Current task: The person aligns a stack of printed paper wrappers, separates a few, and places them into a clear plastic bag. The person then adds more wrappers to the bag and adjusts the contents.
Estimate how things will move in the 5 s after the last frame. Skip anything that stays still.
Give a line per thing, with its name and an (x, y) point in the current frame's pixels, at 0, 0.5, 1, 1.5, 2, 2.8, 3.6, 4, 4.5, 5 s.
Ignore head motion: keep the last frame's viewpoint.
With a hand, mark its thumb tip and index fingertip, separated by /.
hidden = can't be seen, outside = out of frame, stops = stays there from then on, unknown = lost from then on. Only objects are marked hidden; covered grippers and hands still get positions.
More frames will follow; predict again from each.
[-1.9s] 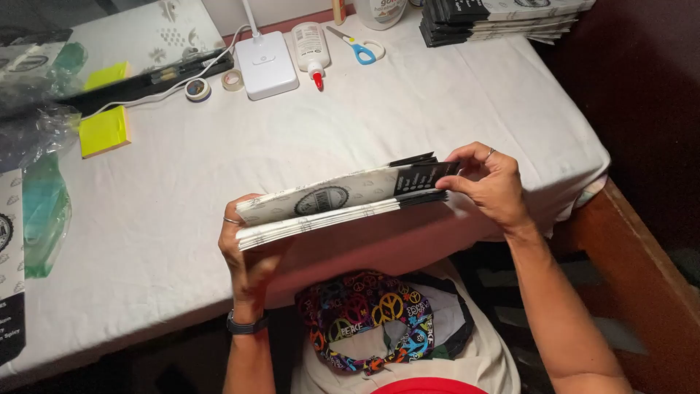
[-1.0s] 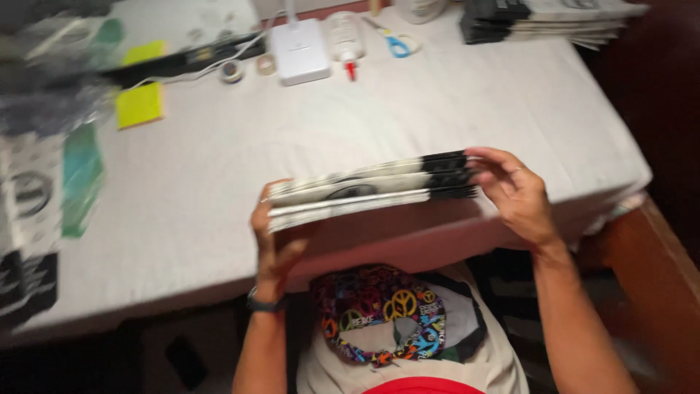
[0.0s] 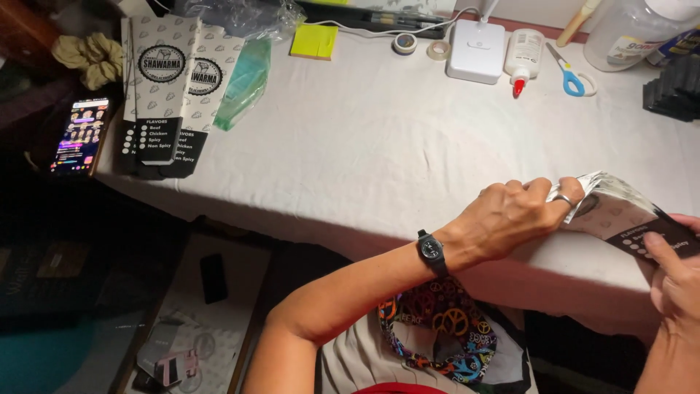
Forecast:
stack of printed paper wrappers: (591, 200) (595, 203) (597, 195) (592, 191) (596, 192) (618, 211) (596, 224) (581, 221) (563, 221) (547, 220)
left hand: (535, 188)/(561, 183) (536, 192)/(567, 195) (552, 175)/(562, 180) (552, 170)/(563, 173) (556, 186)/(571, 179) (562, 205)/(599, 205) (551, 246)/(590, 204) (526, 224)/(524, 163) (504, 208)/(499, 166) (504, 216)/(487, 176)
right hand: (651, 234)/(672, 217) (646, 234)/(676, 218) (647, 233)/(674, 216) (646, 234)/(671, 216) (644, 231)/(671, 215) (673, 244)/outside (648, 250)/(671, 224) (674, 274)/outside (688, 252)/(692, 245) (653, 240)/(660, 233)

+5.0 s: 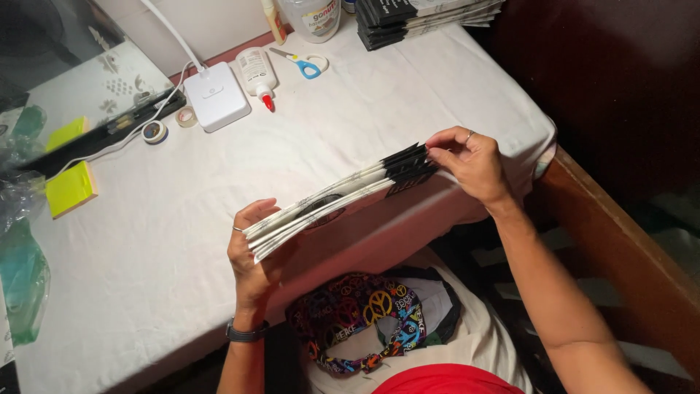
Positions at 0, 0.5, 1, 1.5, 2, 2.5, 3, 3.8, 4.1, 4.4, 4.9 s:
stack of printed paper wrappers: (341, 199) (350, 212) (347, 213) (346, 211) (345, 205) (345, 204) (348, 210) (345, 212) (345, 210) stops
left hand: (297, 231)/(269, 204) (315, 242)/(277, 202) (312, 236)/(275, 200) (309, 236)/(271, 199) (303, 234)/(269, 200) (300, 234)/(269, 203) (304, 234)/(271, 201) (306, 234)/(272, 202) (304, 233)/(271, 201) stops
right hand: (426, 151)/(425, 142) (422, 151)/(422, 144) (425, 157)/(425, 152) (427, 160)/(428, 154) (441, 146)/(442, 127) (423, 157)/(430, 137) (424, 172)/(426, 145) (453, 155)/(447, 147) (435, 159)/(432, 150) (445, 165)/(440, 149) (434, 160)/(433, 152)

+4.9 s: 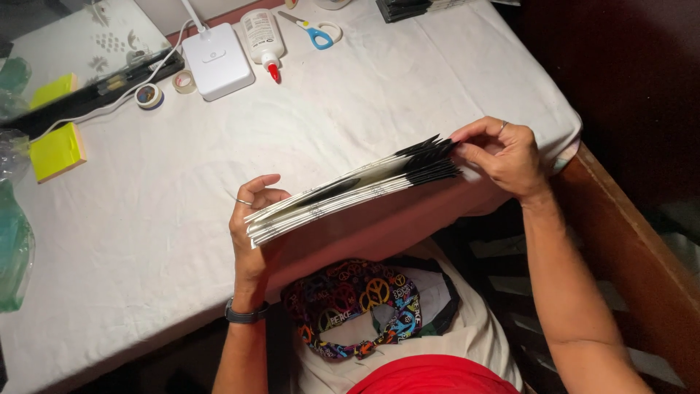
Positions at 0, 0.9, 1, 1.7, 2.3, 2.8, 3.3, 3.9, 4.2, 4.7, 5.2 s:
stack of printed paper wrappers: (352, 190) (347, 184) (347, 184) (349, 185) (339, 198) (338, 208) stops
left hand: (303, 213)/(274, 181) (301, 211)/(276, 182) (299, 210)/(277, 182) (303, 213)/(280, 186) (291, 223)/(248, 195) (281, 227)/(253, 197) (281, 239)/(251, 197) (279, 225)/(251, 197) (279, 227)/(253, 195) (280, 225)/(253, 196) (276, 219)/(253, 195)
right hand: (452, 148)/(452, 139) (446, 149)/(446, 137) (446, 147)/(447, 139) (449, 190)/(451, 111) (418, 185)/(421, 122) (456, 154)/(445, 146) (440, 156)/(434, 152) (443, 175)/(439, 156) (432, 171)/(437, 151) (453, 159)/(450, 157) (438, 166)/(434, 158)

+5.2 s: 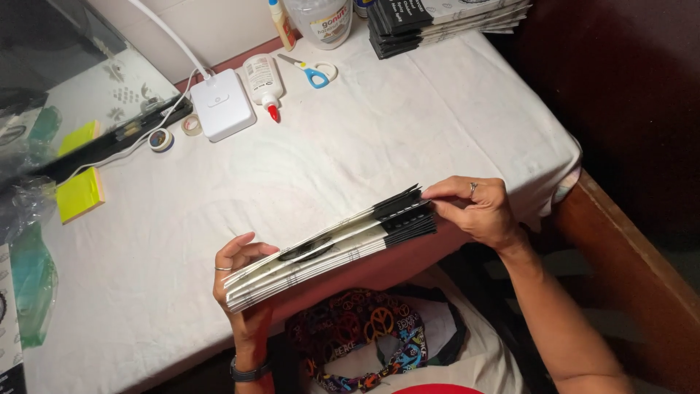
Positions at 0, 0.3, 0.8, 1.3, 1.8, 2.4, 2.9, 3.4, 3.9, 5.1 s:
left hand: (271, 261)/(251, 237) (277, 271)/(251, 237) (274, 261)/(251, 237) (271, 260)/(249, 239) (268, 258)/(250, 239) (278, 258)/(249, 240) (281, 259)/(251, 241) (278, 260)/(251, 242) (281, 261)/(253, 243) (412, 244)/(410, 233)
right hand: (430, 202)/(425, 195) (427, 203)/(423, 199) (420, 192)/(420, 183) (428, 200)/(423, 187) (443, 244)/(418, 174) (424, 225)/(415, 190) (424, 224)/(420, 193) (432, 220)/(430, 206) (432, 222)/(425, 203) (427, 257)/(427, 232)

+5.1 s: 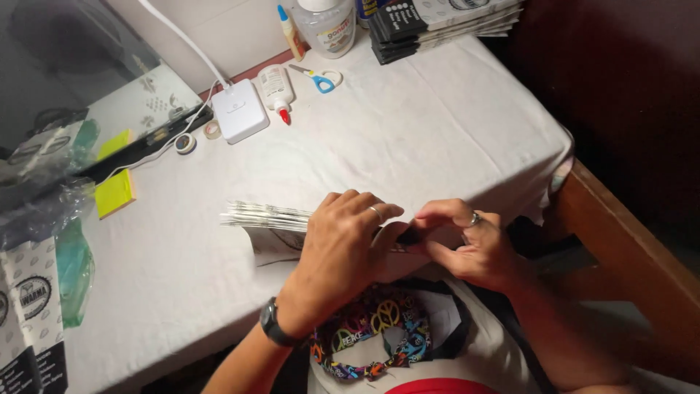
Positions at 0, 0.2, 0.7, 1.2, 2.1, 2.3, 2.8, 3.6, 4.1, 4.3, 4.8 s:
stack of printed paper wrappers: (317, 232) (317, 231) (323, 221) (334, 228) (327, 240) (325, 251) (381, 330) (353, 328) (350, 323) (361, 322) (355, 323)
left hand: (401, 224)/(399, 213) (401, 225)/(397, 229) (414, 232)/(407, 207) (279, 234)/(276, 214) (287, 249)/(307, 243) (286, 267)/(303, 252) (350, 350)/(361, 330) (340, 323)/(341, 307) stops
right hand: (420, 240)/(418, 215) (421, 235)/(419, 212) (419, 230)/(426, 203) (423, 227)/(433, 197) (415, 239)/(425, 181) (409, 245)/(416, 184) (418, 332)/(410, 279) (365, 342)/(349, 288) (354, 302)/(355, 302) (371, 291)/(379, 301) (371, 278)/(374, 291)

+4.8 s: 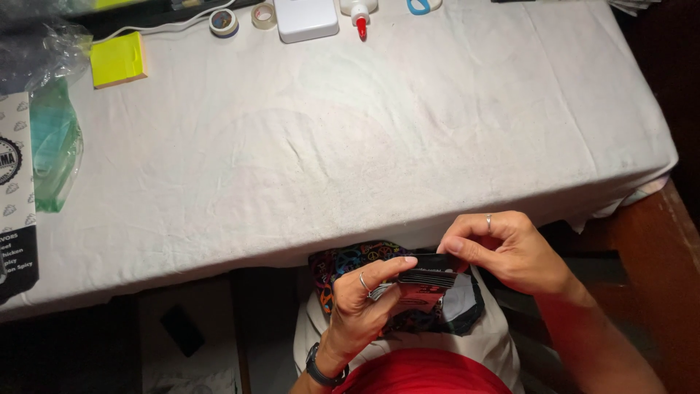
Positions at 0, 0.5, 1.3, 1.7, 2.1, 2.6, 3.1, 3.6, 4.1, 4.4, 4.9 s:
stack of printed paper wrappers: (421, 287) (419, 283) (419, 280) (421, 282) (419, 281) (423, 284) (425, 281) (425, 280) (413, 275) (332, 230) (206, 150)
single printed shawarma wrapper: hidden hidden hidden hidden hidden hidden hidden hidden (441, 232) (449, 179) (410, 185)
left hand: (409, 282)/(411, 263) (403, 274)/(415, 256) (413, 262)/(412, 238) (412, 262)/(413, 240) (411, 260)/(411, 239) (422, 269)/(420, 248) (418, 267)/(425, 237) (420, 265)/(424, 235) (412, 235)/(409, 190) (295, 179)/(272, 129) (287, 93)/(303, 70)
right hand: (448, 244)/(444, 257) (445, 254)/(440, 256) (453, 222)/(445, 237) (452, 237)/(451, 244) (459, 236)/(455, 249) (457, 226)/(456, 238) (463, 221)/(450, 228) (462, 238)/(456, 228) (465, 201)/(462, 187) (573, 118)/(588, 103) (515, 143)/(520, 131)

